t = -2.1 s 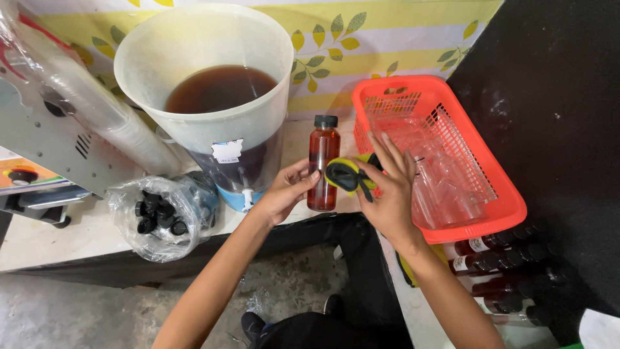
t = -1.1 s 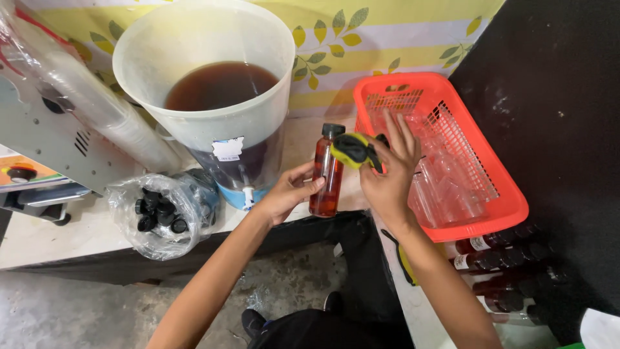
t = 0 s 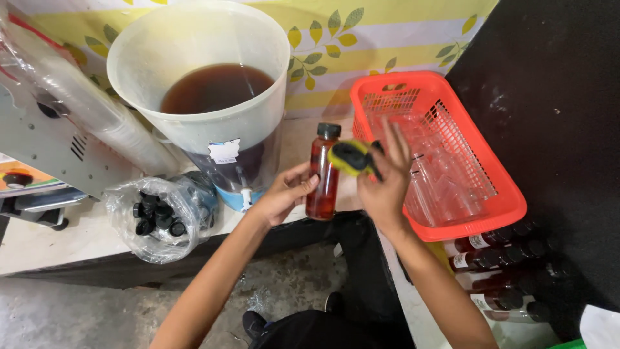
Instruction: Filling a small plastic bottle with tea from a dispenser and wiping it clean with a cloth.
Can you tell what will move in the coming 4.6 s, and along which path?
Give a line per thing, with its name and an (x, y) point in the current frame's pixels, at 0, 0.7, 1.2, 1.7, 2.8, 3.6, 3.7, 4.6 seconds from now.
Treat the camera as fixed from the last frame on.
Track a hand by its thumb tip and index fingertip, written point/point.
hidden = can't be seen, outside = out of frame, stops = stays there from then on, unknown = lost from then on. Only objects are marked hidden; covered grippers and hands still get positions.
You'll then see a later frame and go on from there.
black-capped plastic bottle of tea: (324, 173) (327, 172) (319, 155) (321, 157) (326, 164) (317, 168) (320, 172) (324, 164)
rolled yellow and black cloth: (355, 158) (357, 159) (340, 196) (343, 198) (355, 163) (335, 194) (341, 189) (356, 174)
right hand: (363, 172)/(357, 144) (365, 176)/(361, 151) (347, 203)/(339, 184) (354, 211)/(345, 191) (364, 178)/(361, 159) (344, 208)/(338, 187) (353, 203)/(349, 183) (362, 180)/(358, 164)

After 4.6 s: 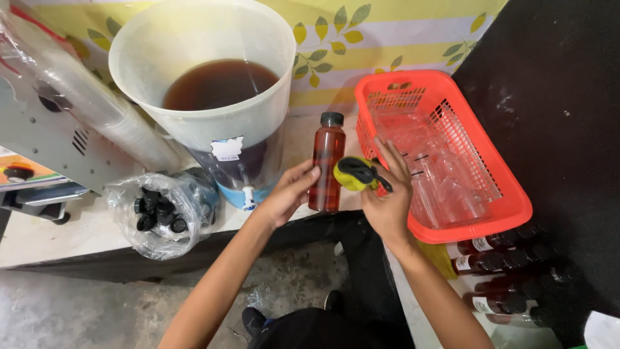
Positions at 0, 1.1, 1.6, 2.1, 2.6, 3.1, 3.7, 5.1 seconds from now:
black-capped plastic bottle of tea: (327, 163) (321, 167) (309, 165) (309, 162) (321, 175) (327, 177) (310, 164) (321, 168)
rolled yellow and black cloth: (359, 174) (343, 186) (333, 208) (335, 192) (352, 167) (360, 157) (333, 201) (341, 199)
left hand: (321, 170)/(328, 159) (320, 175)/(319, 158) (311, 173)/(309, 153) (309, 168)/(309, 151) (317, 179)/(319, 162) (325, 179)/(329, 165) (307, 170)/(313, 157) (322, 179)/(321, 158)
right hand: (366, 180)/(362, 163) (355, 197)/(351, 175) (344, 221)/(336, 197) (346, 207)/(343, 188) (362, 182)/(361, 168) (372, 166)/(369, 148) (345, 207)/(333, 188) (351, 207)/(345, 190)

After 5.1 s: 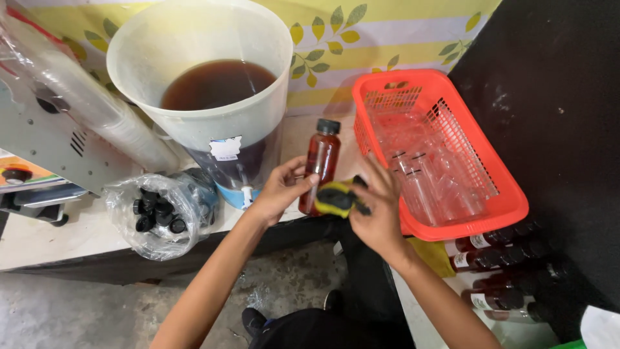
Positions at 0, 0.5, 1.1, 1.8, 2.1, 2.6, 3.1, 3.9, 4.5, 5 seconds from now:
rolled yellow and black cloth: (340, 198) (340, 201) (361, 174) (344, 185) (349, 176) (334, 193) (334, 198) (350, 158) (338, 186) (339, 200)
right hand: (349, 206)/(344, 189) (354, 209)/(344, 188) (369, 186)/(364, 165) (355, 202)/(347, 178) (359, 188)/(351, 169) (348, 204)/(340, 186) (348, 211)/(336, 188) (361, 173)/(353, 147) (353, 197)/(339, 173) (352, 213)/(341, 188)

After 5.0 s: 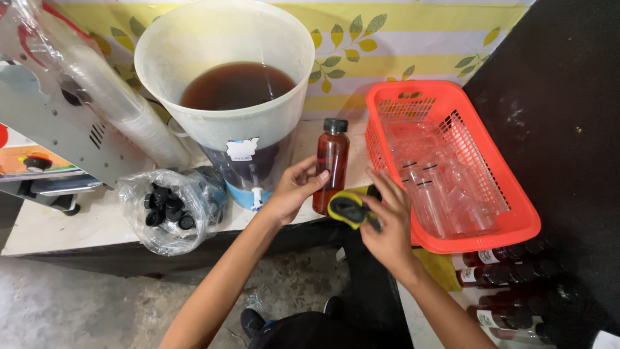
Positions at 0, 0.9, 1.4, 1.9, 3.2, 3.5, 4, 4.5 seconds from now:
black-capped plastic bottle of tea: (330, 167) (341, 184) (330, 175) (330, 175) (339, 163) (338, 166) (337, 181) (336, 199)
rolled yellow and black cloth: (352, 207) (374, 162) (353, 189) (355, 184) (358, 214) (376, 206) (365, 196) (367, 172)
left hand: (331, 173)/(331, 153) (340, 187)/(340, 168) (335, 178)/(337, 165) (334, 176)/(333, 165) (342, 154)/(343, 155) (343, 158)/(342, 155) (351, 181)/(345, 171) (357, 208)/(352, 182)
right hand: (364, 221)/(354, 196) (381, 178)/(380, 158) (366, 201)/(353, 174) (365, 199)/(359, 175) (355, 204)/(365, 190) (371, 207)/(381, 198) (366, 201)/(371, 182) (371, 179)/(363, 161)

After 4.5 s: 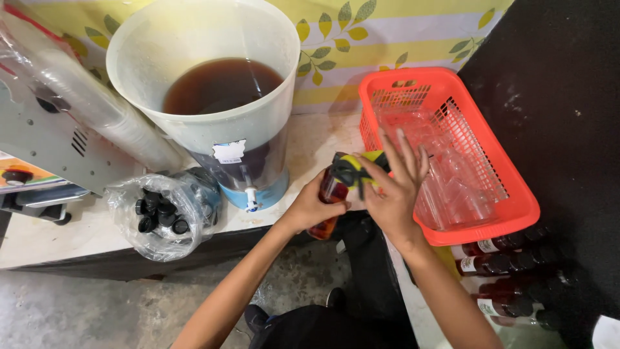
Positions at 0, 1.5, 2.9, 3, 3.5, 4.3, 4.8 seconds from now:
black-capped plastic bottle of tea: (330, 197) (331, 195) (323, 191) (325, 189) (318, 177) (321, 185) (314, 178)
rolled yellow and black cloth: (360, 168) (341, 172) (352, 177) (354, 174) (347, 196) (349, 202) (346, 217)
left hand: (352, 205)/(346, 178) (338, 211)/(327, 190) (330, 191)/(326, 175) (337, 183)/(335, 173) (322, 175)/(318, 156) (323, 182)/(321, 162) (316, 174)/(313, 154)
right hand: (365, 174)/(355, 158) (340, 177)/(341, 161) (357, 190)/(350, 168) (362, 186)/(357, 164) (355, 205)/(347, 188) (362, 207)/(356, 195) (355, 231)/(344, 207)

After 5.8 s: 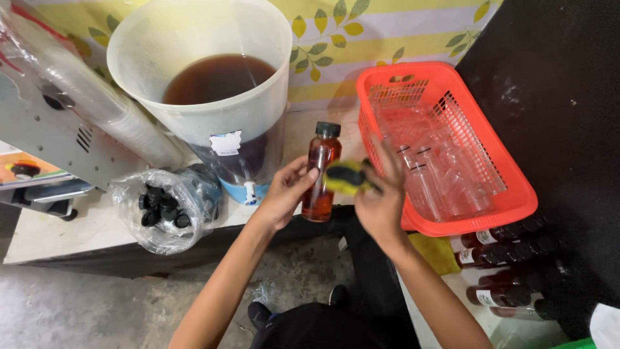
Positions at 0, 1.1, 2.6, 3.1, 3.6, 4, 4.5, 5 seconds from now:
black-capped plastic bottle of tea: (322, 173) (309, 168) (309, 177) (305, 169) (301, 177) (302, 180) (317, 162) (324, 152)
rolled yellow and black cloth: (348, 176) (336, 191) (338, 183) (336, 198) (353, 173) (346, 181) stops
left hand: (317, 170)/(320, 158) (309, 165)/(312, 153) (318, 180)/(313, 158) (315, 175)/(306, 153) (311, 182)/(302, 161) (313, 187)/(303, 162) (325, 174)/(316, 142) (332, 161)/(322, 133)
right hand: (360, 185)/(358, 172) (348, 204)/(341, 185) (344, 195)/(339, 176) (345, 205)/(339, 190) (355, 181)/(361, 171) (347, 192)/(355, 174) (334, 184)/(327, 149) (322, 167)/(327, 146)

